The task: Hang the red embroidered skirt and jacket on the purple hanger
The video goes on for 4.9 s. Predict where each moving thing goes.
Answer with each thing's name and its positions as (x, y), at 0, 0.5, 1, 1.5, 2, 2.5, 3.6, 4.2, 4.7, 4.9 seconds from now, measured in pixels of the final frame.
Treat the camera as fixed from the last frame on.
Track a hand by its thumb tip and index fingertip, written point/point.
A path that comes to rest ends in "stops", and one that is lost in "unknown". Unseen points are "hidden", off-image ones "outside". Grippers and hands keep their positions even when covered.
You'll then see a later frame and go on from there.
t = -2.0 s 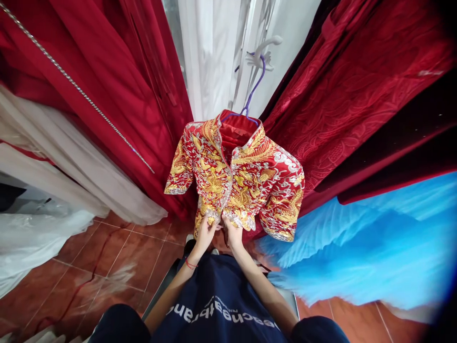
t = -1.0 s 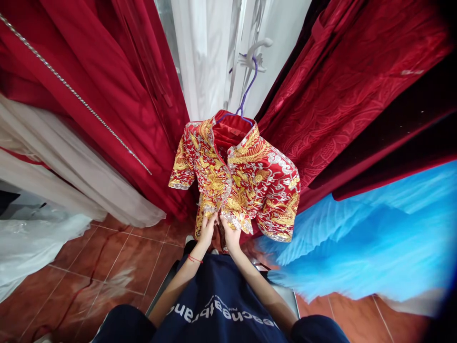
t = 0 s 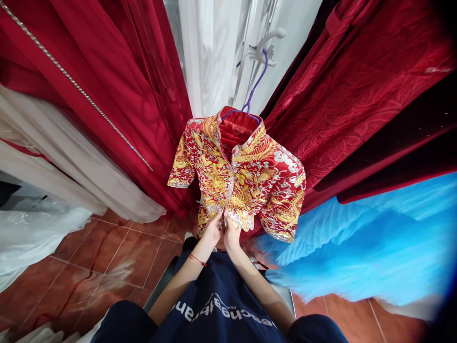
red and gold embroidered jacket: (236, 177) (236, 177) (236, 177) (235, 177) (233, 178) (233, 179) (230, 169) (223, 159) (215, 158) (218, 159)
red embroidered skirt: hidden hidden hidden hidden hidden hidden (215, 206) (206, 196) (191, 198) (195, 198)
left hand: (221, 212)/(224, 211) (222, 214)/(223, 211) (224, 218)/(221, 215) (216, 217)/(214, 215) (214, 216)/(213, 215) (212, 227)/(210, 226) (193, 168)/(192, 169) (185, 130)/(173, 133) (177, 126)/(171, 120) (191, 129)/(185, 122)
right hand: (225, 214)/(228, 210) (226, 213)/(230, 210) (225, 212)/(227, 211) (218, 230)/(219, 232) (218, 213)/(216, 215) (228, 204)/(226, 206) (254, 148)/(271, 137) (273, 149)/(288, 161) (265, 139)/(277, 150) (262, 137)/(269, 145)

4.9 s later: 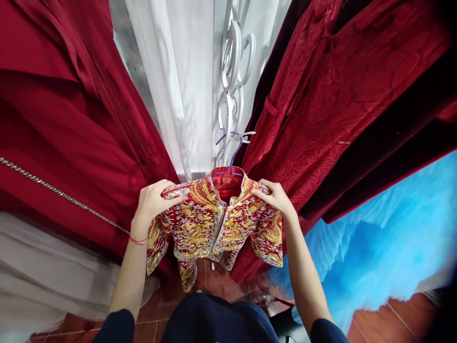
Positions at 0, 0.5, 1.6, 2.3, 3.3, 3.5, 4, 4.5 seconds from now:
red and gold embroidered jacket: (220, 219) (222, 210) (223, 224) (223, 216) (214, 219) (213, 220) (221, 206) (232, 188)
purple hanger: (232, 162) (244, 153) (248, 183) (245, 176) (239, 178) (238, 178) (244, 153) (252, 117)
red embroidered skirt: (204, 267) (210, 253) (210, 262) (211, 253) (202, 254) (202, 254) (209, 245) (220, 237)
white pronged hook: (243, 136) (243, 136) (241, 135) (233, 125) hidden hidden hidden hidden
left hand: (186, 197)/(177, 190) (199, 177)/(183, 178) (202, 204)/(187, 211) (205, 197)/(191, 203) (202, 198)/(188, 204) (200, 197)/(187, 203) (205, 178)/(187, 186) (214, 151)/(189, 158)
right hand: (252, 190)/(259, 193) (250, 171)/(257, 182) (247, 134)/(241, 136) (230, 125)/(227, 125) (227, 144)/(229, 129) (226, 143)/(230, 132) (252, 156)/(246, 164) (255, 115)/(255, 125)

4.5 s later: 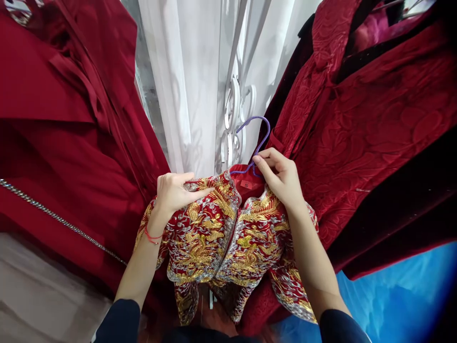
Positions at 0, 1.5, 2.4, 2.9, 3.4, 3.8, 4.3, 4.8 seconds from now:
red and gold embroidered jacket: (227, 233) (210, 241) (220, 238) (226, 249) (228, 250) (229, 254) (223, 245) (219, 243)
purple hanger: (253, 157) (233, 168) stops
red embroidered skirt: (208, 295) (201, 303) (207, 298) (215, 303) (215, 299) (209, 298) stops
left hand: (213, 187)/(187, 192) (171, 211)/(153, 209) (178, 203)/(161, 193) (178, 220)/(159, 206) (179, 226)/(152, 210) (212, 223)/(207, 226) (223, 210)/(217, 225) (224, 211)/(215, 224)
right hand: (255, 159)/(256, 165) (246, 195)/(266, 205) (269, 203)/(275, 206) (272, 208)/(279, 210) (276, 216)/(289, 203) (222, 227)/(224, 230) (222, 220)/(221, 224) (220, 225)/(220, 230)

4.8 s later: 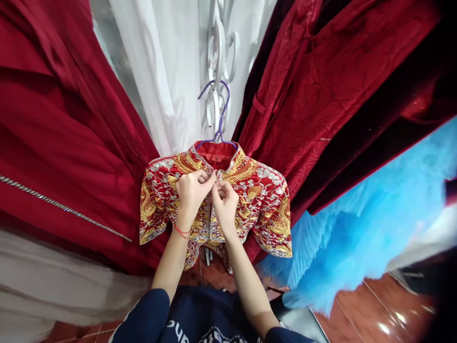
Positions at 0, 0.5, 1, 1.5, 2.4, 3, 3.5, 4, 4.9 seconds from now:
red and gold embroidered jacket: (214, 198) (210, 203) (209, 202) (207, 204) (212, 198) (218, 194) (220, 194) (224, 197) (237, 203)
left hand: (215, 171)/(208, 184) (211, 178)/(208, 185) (214, 185)/(209, 195) (208, 181)/(207, 193) (205, 214)/(202, 218) (204, 225)/(203, 227) (189, 233)/(186, 239) (193, 236)/(192, 241) (214, 168)/(191, 153)
right hand: (214, 183)/(214, 188) (209, 183)/(210, 196) (212, 193)/(214, 202) (203, 209)/(205, 218) (206, 224)/(206, 233) (204, 234)/(207, 245) (232, 240)/(229, 242) (235, 238)/(237, 241) (251, 168)/(261, 166)

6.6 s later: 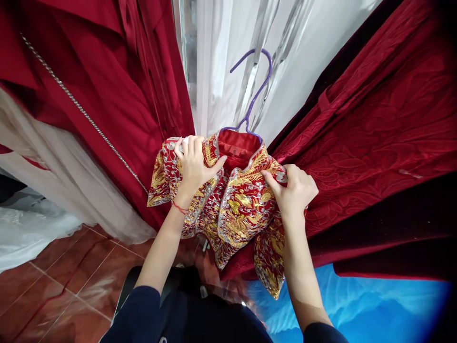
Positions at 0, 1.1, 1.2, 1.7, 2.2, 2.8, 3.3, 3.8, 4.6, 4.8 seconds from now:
red and gold embroidered jacket: (228, 195) (235, 194) (236, 195) (239, 189) (235, 195) (235, 200) (235, 200) (235, 203) (259, 229) (260, 228)
left hand: (222, 156)/(208, 139) (207, 173)/(187, 150) (195, 169)/(186, 149) (188, 156)/(174, 129) (170, 147)/(178, 132) (169, 148)/(176, 136) (165, 149)/(171, 137) (162, 149)/(170, 136) unknown
right hand: (264, 170)/(279, 173) (269, 172)/(276, 165) (264, 174)/(277, 163) (228, 181)/(272, 165) (237, 192)/(271, 174) (258, 189)/(292, 168) (257, 184)/(282, 163) (272, 192)/(295, 169) (288, 176)/(288, 177) (287, 185)/(290, 182)

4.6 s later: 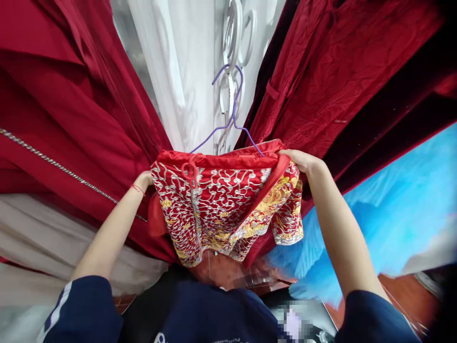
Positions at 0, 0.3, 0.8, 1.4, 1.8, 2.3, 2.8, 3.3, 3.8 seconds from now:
red and gold embroidered jacket: (270, 202) (269, 201) (291, 214) (319, 242) (304, 312) (234, 310) (183, 282) outside outside
red embroidered skirt: (213, 202) (213, 202) (225, 200) (231, 213) (232, 220) (238, 225) stops
right hand: (273, 152)/(273, 153) (274, 159)/(275, 157) (311, 160)/(307, 163) (368, 209)/(369, 211) (349, 280)/(363, 258) (245, 292)/(239, 267) (255, 275)/(247, 281) (183, 341)/(195, 324) outside

